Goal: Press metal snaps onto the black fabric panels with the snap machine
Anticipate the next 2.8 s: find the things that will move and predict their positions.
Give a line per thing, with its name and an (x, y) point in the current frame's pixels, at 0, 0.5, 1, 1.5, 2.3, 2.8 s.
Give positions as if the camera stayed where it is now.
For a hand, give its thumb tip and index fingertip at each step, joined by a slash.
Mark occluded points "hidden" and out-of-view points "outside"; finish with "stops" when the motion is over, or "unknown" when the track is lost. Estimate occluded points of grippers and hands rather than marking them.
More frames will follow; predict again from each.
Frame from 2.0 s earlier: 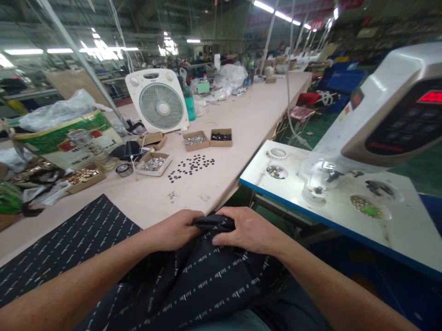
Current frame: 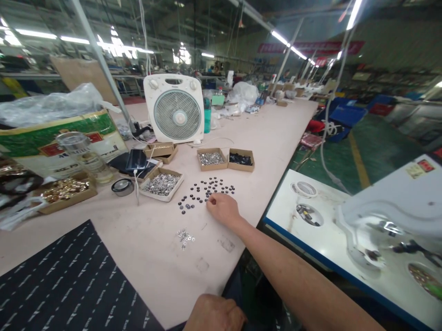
small dark metal snap: (210, 200) outside outside outside hidden hidden
left hand: (235, 321)/(238, 324) outside outside outside outside outside
right hand: (211, 201)/(209, 204) outside outside outside outside outside

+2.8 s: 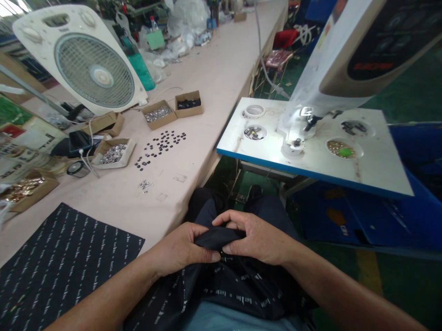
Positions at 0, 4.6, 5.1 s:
right hand: (225, 251)/(213, 227) (315, 129)/(320, 129) (321, 127)/(322, 126)

